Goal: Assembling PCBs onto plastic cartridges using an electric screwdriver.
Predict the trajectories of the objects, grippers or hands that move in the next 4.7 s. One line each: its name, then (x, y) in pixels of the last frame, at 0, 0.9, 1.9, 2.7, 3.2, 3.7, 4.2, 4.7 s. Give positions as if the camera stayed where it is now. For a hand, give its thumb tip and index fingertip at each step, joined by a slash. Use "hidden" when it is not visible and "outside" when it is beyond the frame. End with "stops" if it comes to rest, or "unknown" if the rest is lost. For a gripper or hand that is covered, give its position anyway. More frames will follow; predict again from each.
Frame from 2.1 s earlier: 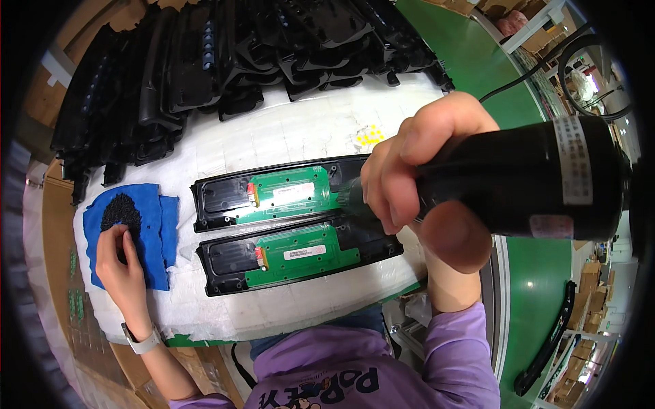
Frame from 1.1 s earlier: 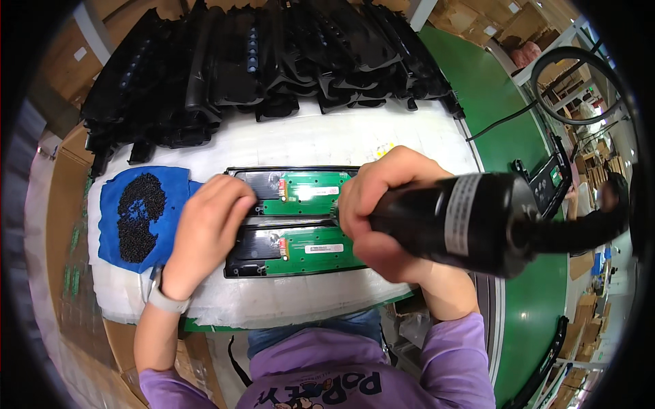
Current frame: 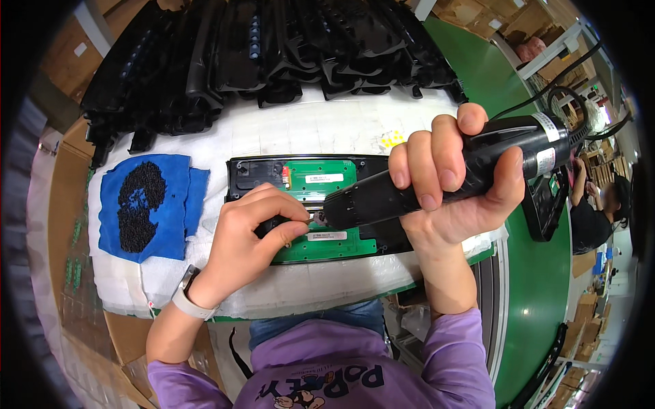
black electric screwdriver: (450, 172) (493, 125) (477, 132) (489, 167) (466, 155) (459, 152) (452, 150) (442, 142)
left hand: (300, 228)/(298, 220) (145, 206)/(141, 207) (238, 193)/(232, 190) (291, 211)/(289, 206) (313, 228)/(312, 223) (311, 228)/(307, 224) (313, 229)/(309, 222) (310, 229)/(305, 218)
right hand: (526, 153)/(474, 112) (460, 119)/(437, 96) (407, 155)/(417, 128) (555, 174)/(502, 119) (536, 150)/(480, 104) (528, 146)/(466, 98) (521, 141)/(458, 100) (509, 129)/(445, 91)

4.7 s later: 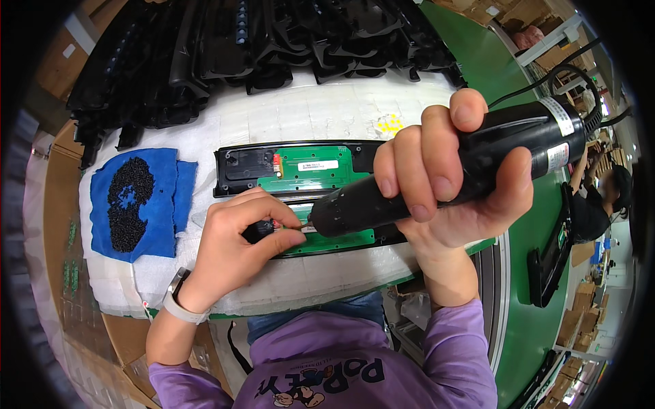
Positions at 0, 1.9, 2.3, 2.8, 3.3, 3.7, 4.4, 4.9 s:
black electric screwdriver: (453, 169) (409, 118) (409, 120) (394, 86) (451, 172) (442, 171) (432, 179) (412, 107)
black plastic cartridge with green PCB: (319, 229) (319, 229) (319, 229) (319, 229) (319, 229) (319, 229) (319, 229) (285, 217)
left hand: (293, 235)/(287, 223) (119, 181)/(122, 182) (135, 174)/(138, 175) (251, 152)/(255, 153) (285, 213)/(291, 207) (276, 209)/(284, 203) (272, 215)/(281, 207) (264, 216)/(273, 206)
right hand: (539, 165)/(468, 103) (380, 181)/(352, 90) (287, 178)/(321, 119) (352, 116)/(339, 79) (572, 177)/(542, 134) (570, 188)/(539, 136) (556, 208)/(529, 146) (462, 126)/(411, 73)

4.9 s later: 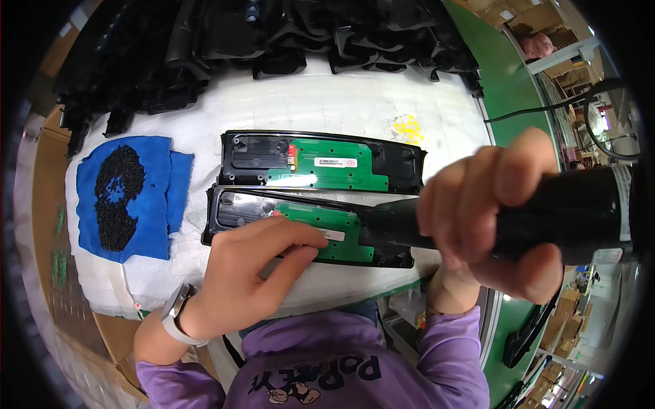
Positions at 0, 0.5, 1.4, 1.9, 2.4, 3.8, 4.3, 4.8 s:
black electric screwdriver: (507, 218) (496, 227) (505, 222) (491, 215) (481, 217) (479, 289) (477, 296) (476, 295)
black plastic cartridge with green PCB: (312, 229) (307, 228) (297, 229) stops
left hand: (301, 250)/(312, 240) (285, 227)/(294, 218) (293, 221)/(299, 208) (303, 244)/(308, 229) (300, 252)/(305, 237) (277, 218)/(283, 209) (284, 223)/(287, 211) (284, 222)/(289, 210)
right hand: (548, 272)/(510, 162) (479, 284)/(464, 171) (561, 255)/(515, 157) (589, 227)/(563, 167) (589, 226)/(561, 163) (477, 387)/(472, 243) (427, 378)/(432, 244) (399, 360)/(420, 258)

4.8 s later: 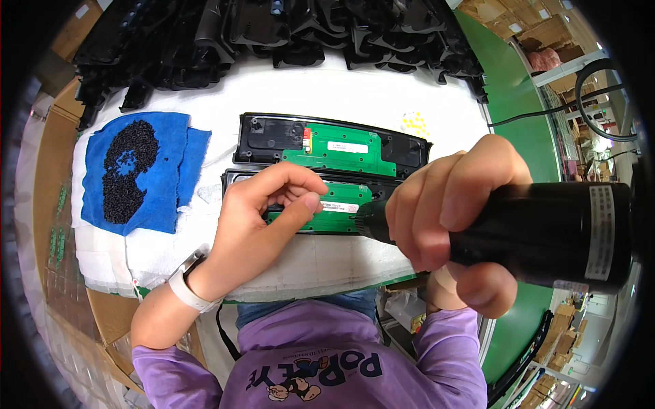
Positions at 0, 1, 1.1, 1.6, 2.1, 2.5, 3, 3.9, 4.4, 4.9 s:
black electric screwdriver: (501, 230) (499, 196) (495, 188) (491, 184) (485, 184) (482, 186) (481, 183) (466, 189) (443, 221) (438, 224)
left hand: (314, 202)/(320, 192) (310, 202)/(317, 191) (313, 208)/(319, 196) (316, 216)/(321, 205) (317, 220)/(320, 207) (318, 222)/(319, 209) (317, 221)/(319, 209) (130, 168)/(119, 167) (136, 152)/(131, 153) (138, 154)/(132, 157)
right hand: (436, 307)/(451, 202) (545, 233)/(502, 150) (575, 211)/(538, 141) (580, 193)/(545, 133) (575, 186)/(541, 130) (577, 187)/(543, 136) (574, 186)/(537, 127) (554, 208)/(493, 129) (516, 295)/(470, 169) (499, 272)/(446, 158)

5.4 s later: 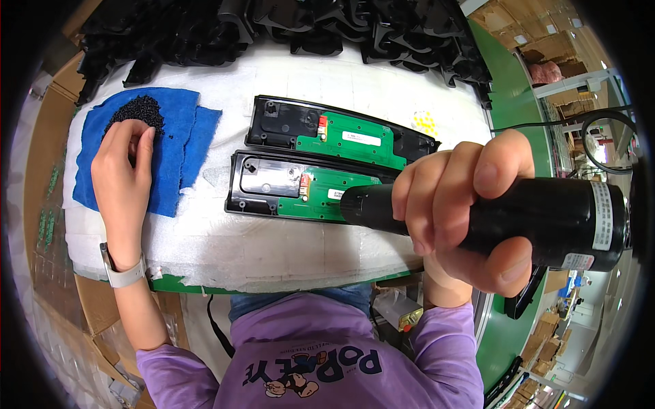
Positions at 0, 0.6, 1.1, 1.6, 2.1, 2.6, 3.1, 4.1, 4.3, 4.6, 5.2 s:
black electric screwdriver: (489, 217) (495, 220) (496, 238) (531, 202) (552, 199) (531, 203) (537, 158) (495, 115) (516, 135) (510, 161) (504, 157)
left hand: (148, 129)/(143, 131) (157, 131)/(154, 130) (262, 144)/(259, 145) (321, 174)/(320, 177) (311, 187)/(312, 184) (326, 196)/(327, 189) (302, 193)/(304, 170) (304, 176)/(312, 166) (305, 181)/(310, 170) (303, 186)/(315, 174) (326, 229)/(339, 174)
right hand: (528, 260)/(484, 157) (532, 261)/(476, 148) (338, 295)/(385, 204) (598, 224)/(589, 167) (582, 210)/(564, 159) (594, 225)/(573, 160) (569, 166)/(525, 99) (348, 144)/(377, 103) (466, 152)/(439, 86) (586, 171)/(563, 110) (582, 173)/(542, 118)

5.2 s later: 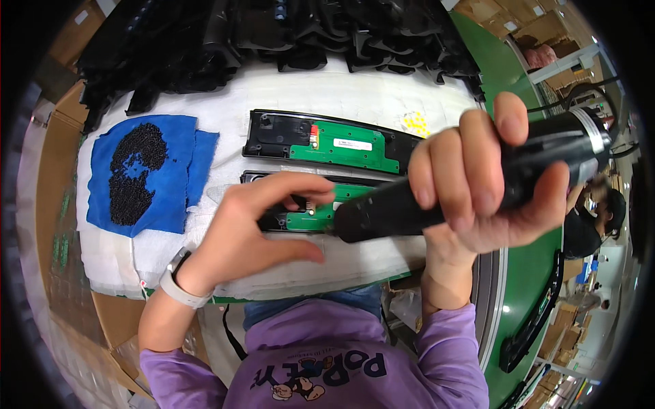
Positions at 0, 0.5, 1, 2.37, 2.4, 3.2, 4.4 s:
black electric screwdriver: (476, 179) (458, 276) (422, 310) (460, 230) (459, 231) (533, 230) (527, 209)
left hand: (315, 247)/(325, 194) (308, 238)/(318, 194) (323, 234)/(321, 198) (92, 184)/(88, 179) (92, 192)/(90, 186) (127, 156)/(126, 152) (340, 217)/(337, 208)
right hand: (572, 190)/(519, 133) (434, 368)/(418, 269) (369, 363)/(376, 283) (458, 271)/(433, 181) (457, 271)/(432, 182) (545, 271)/(502, 172) (587, 229)/(554, 156)

